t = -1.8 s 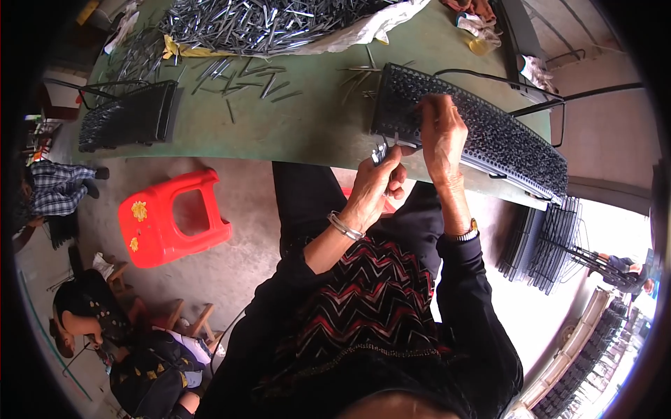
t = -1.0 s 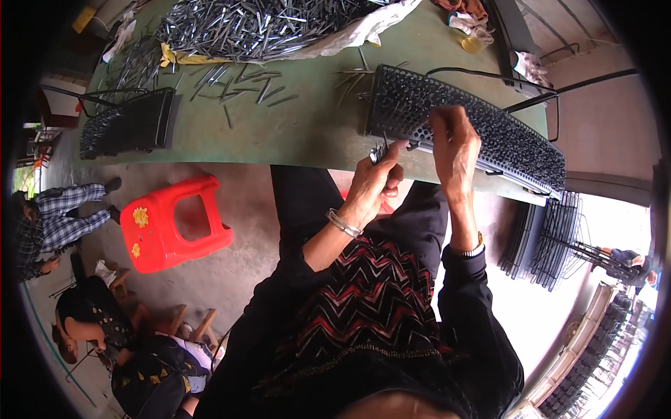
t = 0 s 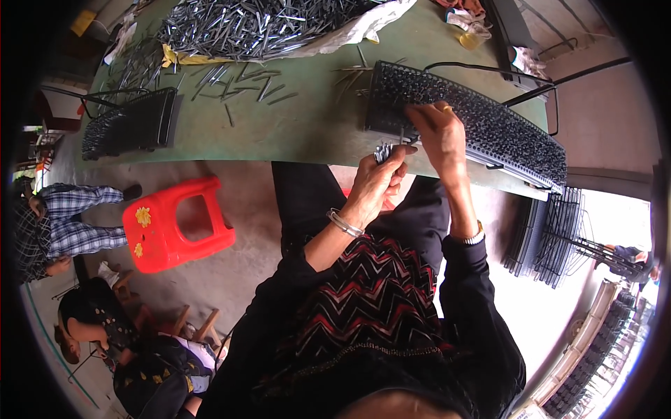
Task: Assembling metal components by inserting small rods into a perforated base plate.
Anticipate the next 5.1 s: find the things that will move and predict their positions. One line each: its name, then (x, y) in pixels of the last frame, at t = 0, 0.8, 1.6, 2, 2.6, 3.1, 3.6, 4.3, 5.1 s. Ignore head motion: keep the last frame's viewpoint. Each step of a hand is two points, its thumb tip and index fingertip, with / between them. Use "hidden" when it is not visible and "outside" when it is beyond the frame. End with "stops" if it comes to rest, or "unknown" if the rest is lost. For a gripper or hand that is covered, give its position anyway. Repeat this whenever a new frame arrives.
small metal rod: hidden hidden hidden hidden hidden hidden hidden (407, 165) (429, 120)
left hand: (403, 146)/(415, 155) (395, 148)/(403, 151) (399, 152)/(407, 152) (397, 152)/(406, 154) (400, 154)/(409, 160) (405, 158)/(409, 158) (395, 145)/(406, 150) (406, 159)/(410, 171) (396, 153)/(407, 157)
right hand: (414, 115)/(414, 107) (432, 98)/(431, 95) (414, 126)/(418, 116) (441, 115)/(442, 112) (427, 113)/(425, 106) (418, 132)/(419, 123) (414, 152)/(413, 141) (415, 149)/(412, 150) (444, 114)/(444, 112)

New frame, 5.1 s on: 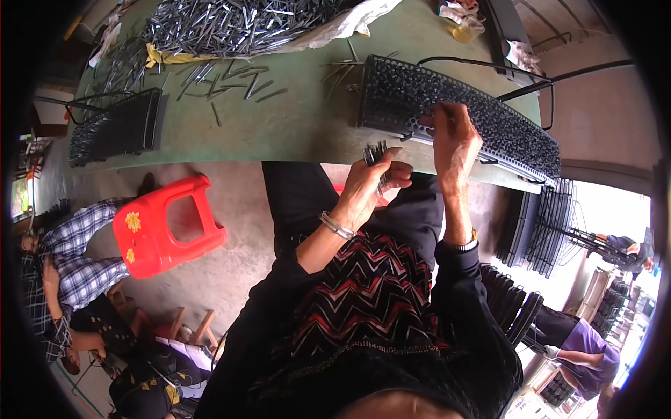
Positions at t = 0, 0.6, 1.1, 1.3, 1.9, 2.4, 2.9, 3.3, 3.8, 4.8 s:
left hand: (390, 151)/(401, 153) (393, 155)/(402, 159) (392, 156)/(404, 158) (395, 157)/(404, 161) (394, 158)/(403, 157) (385, 153)/(398, 159) (388, 157)/(400, 163) (387, 158)/(397, 166) (395, 161)/(408, 169) (395, 160)/(407, 167)
right hand: (439, 110)/(439, 108) (438, 110)/(437, 111) (425, 111)/(427, 107) (415, 134)/(415, 127) (444, 126)/(441, 123) (434, 116)/(435, 114) (432, 116)/(434, 114) (432, 115)/(433, 113) (423, 116)/(424, 112) (422, 115)/(423, 106)

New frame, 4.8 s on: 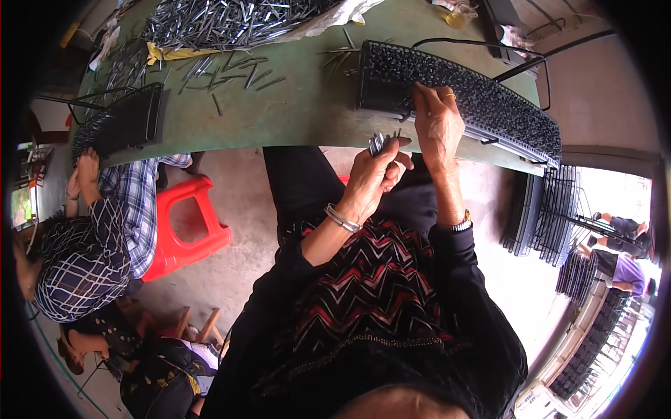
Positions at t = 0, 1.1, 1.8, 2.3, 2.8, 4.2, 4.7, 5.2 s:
left hand: (394, 138)/(407, 146) (402, 138)/(411, 161) (402, 140)/(408, 151) (400, 137)/(410, 146) (397, 135)/(408, 144) (385, 133)/(398, 138) stops
right hand: (419, 94)/(419, 86) (421, 99)/(422, 93) (417, 135)/(414, 133) (437, 100)/(438, 98) (415, 124)/(417, 116) (408, 83)/(408, 78) stops

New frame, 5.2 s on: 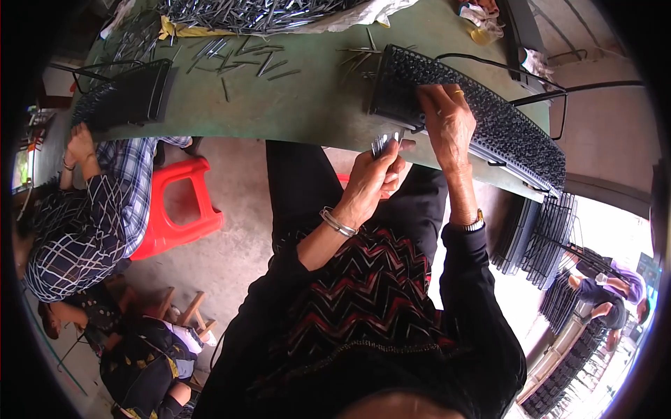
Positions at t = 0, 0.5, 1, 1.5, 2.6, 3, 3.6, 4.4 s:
bunch of small metal rods: (382, 146) (378, 146) (382, 151) (381, 149) (361, 150) stops
left hand: (396, 140)/(411, 148) (394, 139)/(400, 161) (400, 148)/(412, 163) (396, 148)/(411, 162) (378, 145)/(386, 152) (379, 144)/(393, 155) (384, 144)/(396, 155) (377, 145)/(390, 156)
right hand: (424, 97)/(425, 91) (404, 140)/(403, 132) (407, 143)/(404, 140) (404, 142)/(402, 142) (427, 87)/(427, 83) (424, 85)/(424, 81) (416, 85)/(415, 80) (417, 81)/(417, 76)

